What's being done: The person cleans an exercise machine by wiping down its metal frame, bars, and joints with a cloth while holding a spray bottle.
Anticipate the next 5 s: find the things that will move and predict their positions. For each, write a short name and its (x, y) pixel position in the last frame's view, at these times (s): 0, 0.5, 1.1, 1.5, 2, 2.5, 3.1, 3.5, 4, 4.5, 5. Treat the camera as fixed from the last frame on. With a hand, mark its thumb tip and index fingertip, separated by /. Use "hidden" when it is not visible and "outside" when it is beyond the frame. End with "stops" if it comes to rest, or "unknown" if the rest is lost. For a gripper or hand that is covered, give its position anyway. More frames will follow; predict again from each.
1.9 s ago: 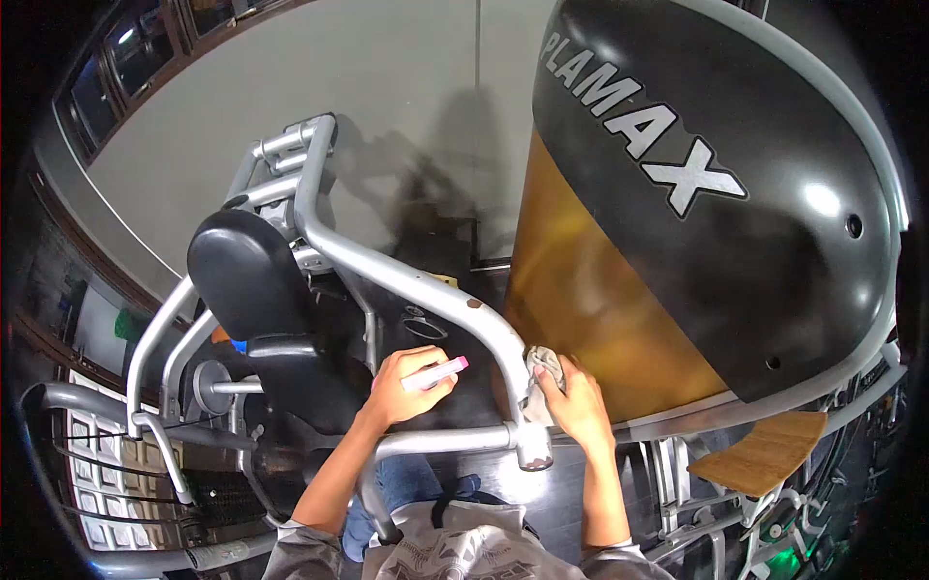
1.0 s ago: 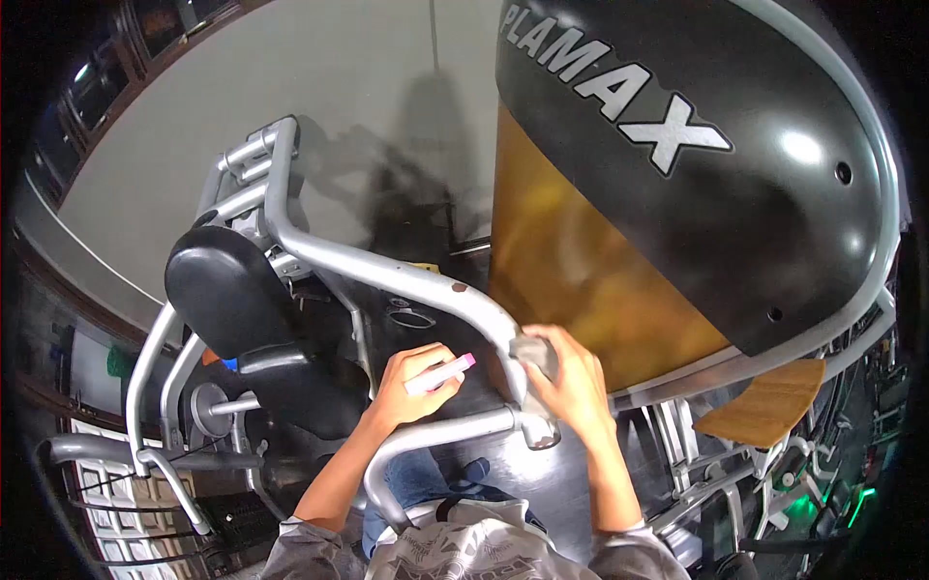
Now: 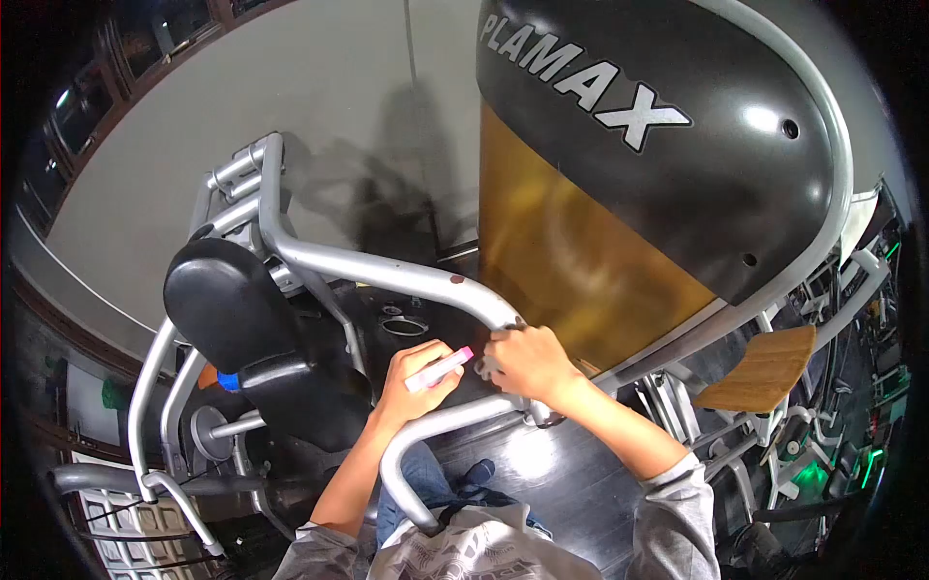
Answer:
clear spray bottle with pink and white nozzle: (437, 371) (460, 360) (469, 367) (470, 372) (456, 370) (463, 373) (467, 371) (475, 378) (480, 387) (483, 382) (486, 374)
beige cleaning cloth: (489, 365) (527, 340) (555, 361) (571, 402) (498, 349) (563, 416) (573, 403) (559, 393) (553, 430) (553, 425) (520, 455)
left hand: (461, 369)/(453, 366) (482, 361)/(474, 356) (488, 371)/(484, 364) (491, 378)/(485, 371) (475, 377)/(471, 365) (484, 378)/(479, 368) (492, 378)/(486, 372) (499, 385)/(489, 380) (495, 397)/(495, 389) (509, 391)/(496, 385) (516, 381)/(501, 384)
right hand: (499, 365)/(497, 355) (521, 327)/(519, 306) (545, 344)/(549, 330) (567, 395)/(568, 377) (511, 348)/(511, 339) (560, 423)/(554, 405) (571, 390)/(562, 383) (556, 399)/(559, 377) (549, 447)/(542, 432) (573, 409)/(571, 394) (510, 453)/(530, 435)

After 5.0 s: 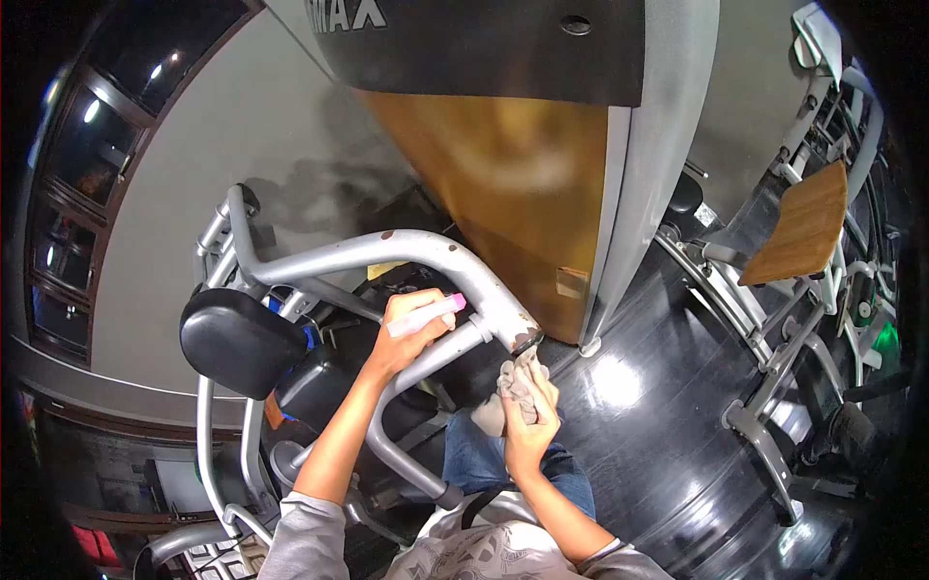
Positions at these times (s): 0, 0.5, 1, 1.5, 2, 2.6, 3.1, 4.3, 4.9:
clear spray bottle with pink and white nozzle: (424, 316) (430, 318) (419, 332) (413, 334) (396, 343) (366, 383) (370, 383) (360, 385) (357, 423)
beige cleaning cloth: (511, 394) (528, 370) (533, 381) (488, 326) (475, 323) (428, 340) (413, 362) (427, 416) (398, 379)
left hand: (453, 314)/(451, 322) (458, 318)/(451, 319) (445, 332)/(433, 330) (437, 337)/(424, 340) (418, 345)/(409, 344) (387, 377)/(380, 369) (391, 380)/(382, 368) (380, 373)/(378, 370) (377, 410)/(363, 397)
right hand: (501, 395)/(515, 369) (544, 350)/(557, 338) (528, 376)/(542, 361) (492, 341)/(485, 309) (483, 338)/(477, 310) (424, 350)/(435, 335) (427, 386)/(407, 361) (425, 391)/(439, 388) (414, 394)/(391, 365)

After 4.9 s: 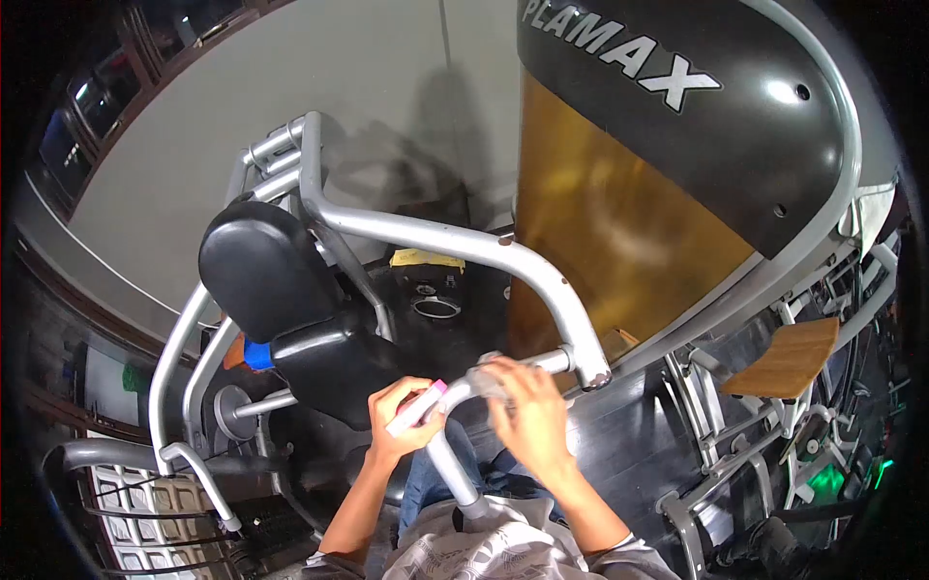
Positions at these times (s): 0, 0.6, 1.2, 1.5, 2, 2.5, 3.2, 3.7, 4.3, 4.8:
clear spray bottle with pink and white nozzle: (415, 410) (403, 418) (386, 445) (369, 453) (359, 518) (370, 548) (418, 511) (437, 521) (439, 513) (439, 503)
beige cleaning cloth: (489, 380) (479, 368) (431, 439) (453, 399) (469, 410) (475, 437) (466, 450) (432, 470) (439, 492) (443, 445)
left hand: (441, 403)/(431, 386) (439, 411)/(417, 392) (428, 461)/(396, 422) (403, 453)/(384, 434) (381, 505)/(376, 501) (385, 536)/(388, 532) (458, 504)/(429, 494) (473, 502)/(439, 502) (472, 495)/(437, 493) (473, 490)/(436, 479)
right hand: (496, 398)/(490, 365) (485, 369)/(484, 352) (442, 443)/(418, 430) (463, 409)/(442, 387) (471, 417)/(453, 395) (466, 425)/(466, 408) (497, 459)/(453, 469) (451, 478)/(431, 475) (452, 492)/(438, 484) (455, 446)/(427, 435)

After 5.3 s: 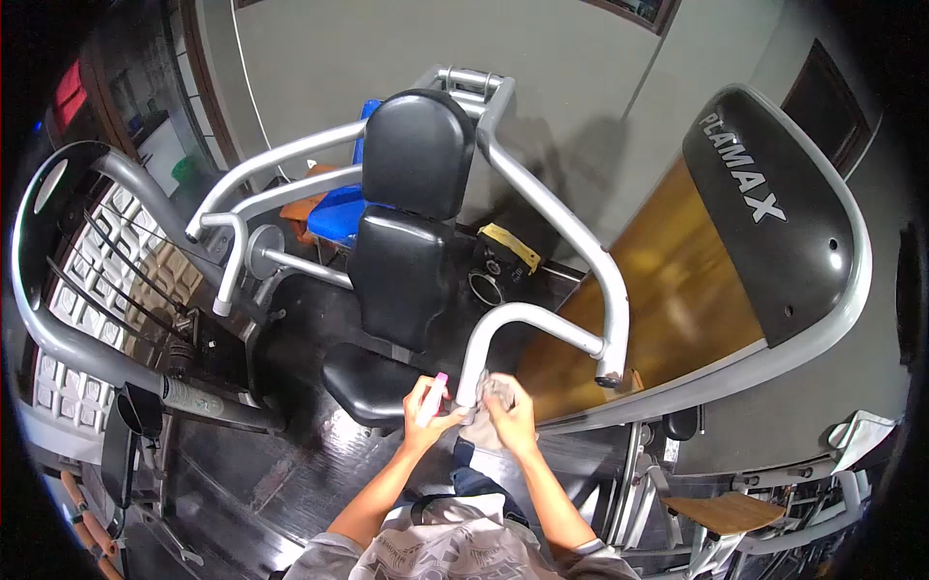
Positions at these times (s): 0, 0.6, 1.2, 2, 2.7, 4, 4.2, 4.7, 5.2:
clear spray bottle with pink and white nozzle: (431, 402) (431, 403) (373, 417) (367, 431) (354, 444) (339, 467) (340, 466) (347, 463) (347, 470)
beige cleaning cloth: (489, 410) (491, 418) (452, 390) (465, 427) (473, 428) (479, 436) (475, 452) (450, 448) (452, 444)
left hand: (468, 407)/(447, 372) (468, 406)/(447, 381) (395, 403)/(388, 404) (384, 420)/(384, 422) (366, 426)/(371, 433) (353, 454)/(353, 456) stops
right hand: (484, 393)/(486, 377) (485, 391)/(474, 395) (451, 404)/(462, 385) (487, 399)/(477, 392) (466, 432)/(481, 414) (476, 442)/(477, 420) (480, 430)/(477, 423) (470, 424)/(455, 422) (461, 421)/(451, 417)

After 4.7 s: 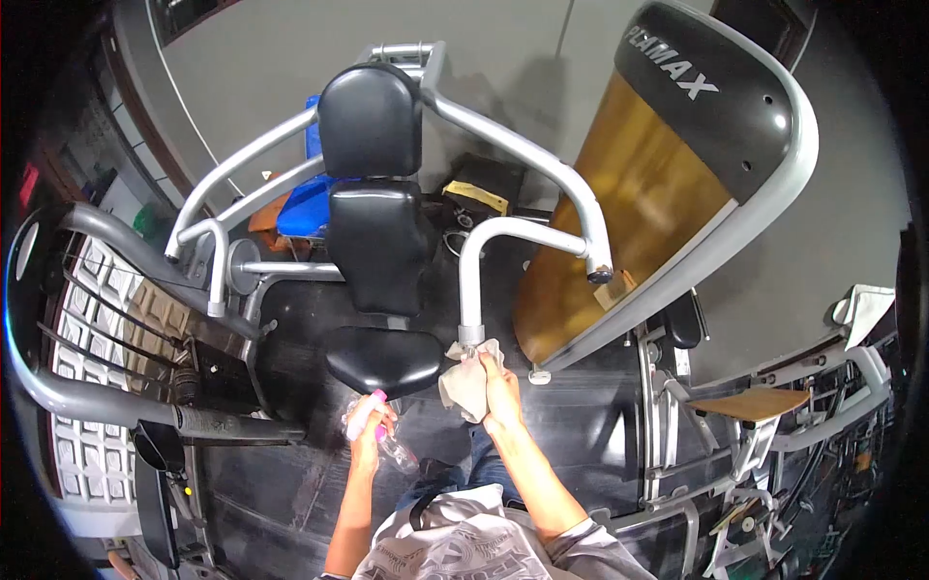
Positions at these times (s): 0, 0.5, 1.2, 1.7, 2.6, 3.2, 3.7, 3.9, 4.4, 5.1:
clear spray bottle with pink and white nozzle: (373, 422) (375, 430) (316, 457) (226, 433) (202, 343) (186, 339) (181, 342) (178, 341) (176, 340) (167, 339)
beige cleaning cloth: (469, 378) (470, 376) (416, 388) (312, 362) (230, 298) (208, 314) (227, 326) (231, 338) (246, 341) (215, 314)
left hand: (379, 404)/(388, 406) (374, 405)/(383, 410) (313, 439)/(324, 439) (221, 410)/(237, 416) (207, 327)/(213, 338) (193, 327)/(197, 328) (189, 332)/(192, 332) (184, 333)/(187, 337) (184, 332)/(186, 333) (174, 330)/(177, 332)
right hand: (482, 348)/(467, 352) (472, 349)/(462, 349) (418, 360)/(402, 352) (303, 339)/(300, 341) (227, 299)/(224, 283) (216, 325)/(202, 307) (229, 329)/(226, 312) (235, 324)/(243, 312) (248, 308)/(242, 307) (212, 318)/(215, 307)

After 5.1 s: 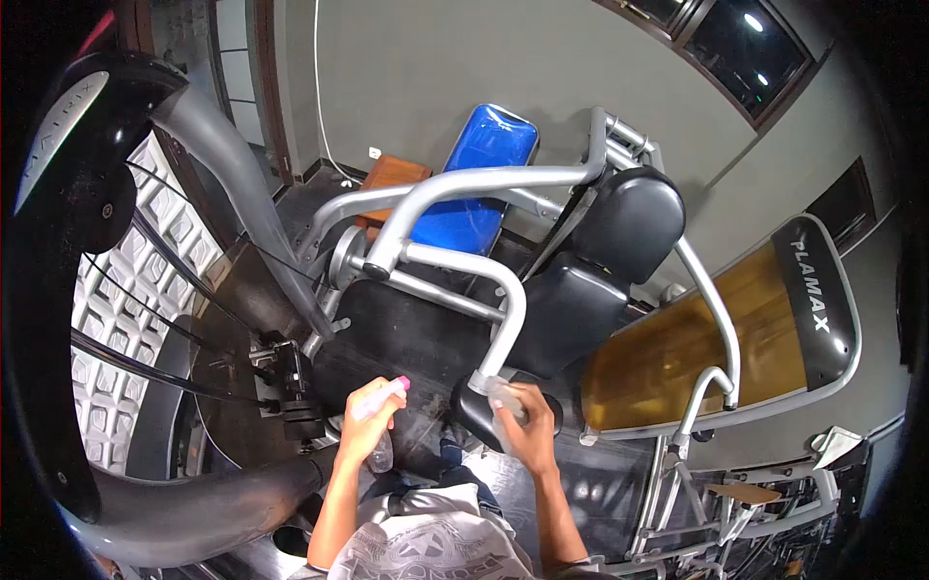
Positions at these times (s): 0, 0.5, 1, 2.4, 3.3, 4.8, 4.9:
clear spray bottle with pink and white nozzle: (379, 405) (384, 414) (395, 421) (402, 436) (429, 397) (451, 398) (451, 397)
beige cleaning cloth: (505, 399) (508, 367) (486, 387) (462, 417) (474, 376) (494, 399) (494, 406)
left hand: (401, 397)/(404, 399) (405, 399)/(408, 401) (418, 404)/(423, 410) (433, 421)/(422, 421) (462, 393)/(446, 386) (482, 392)/(462, 390) (482, 392)/(463, 389)
right hand: (496, 401)/(503, 388) (464, 366)/(459, 355) (491, 405)/(484, 383) (479, 391)/(459, 382) (479, 370)/(480, 359) (492, 364)/(486, 364) (491, 366)/(478, 370)

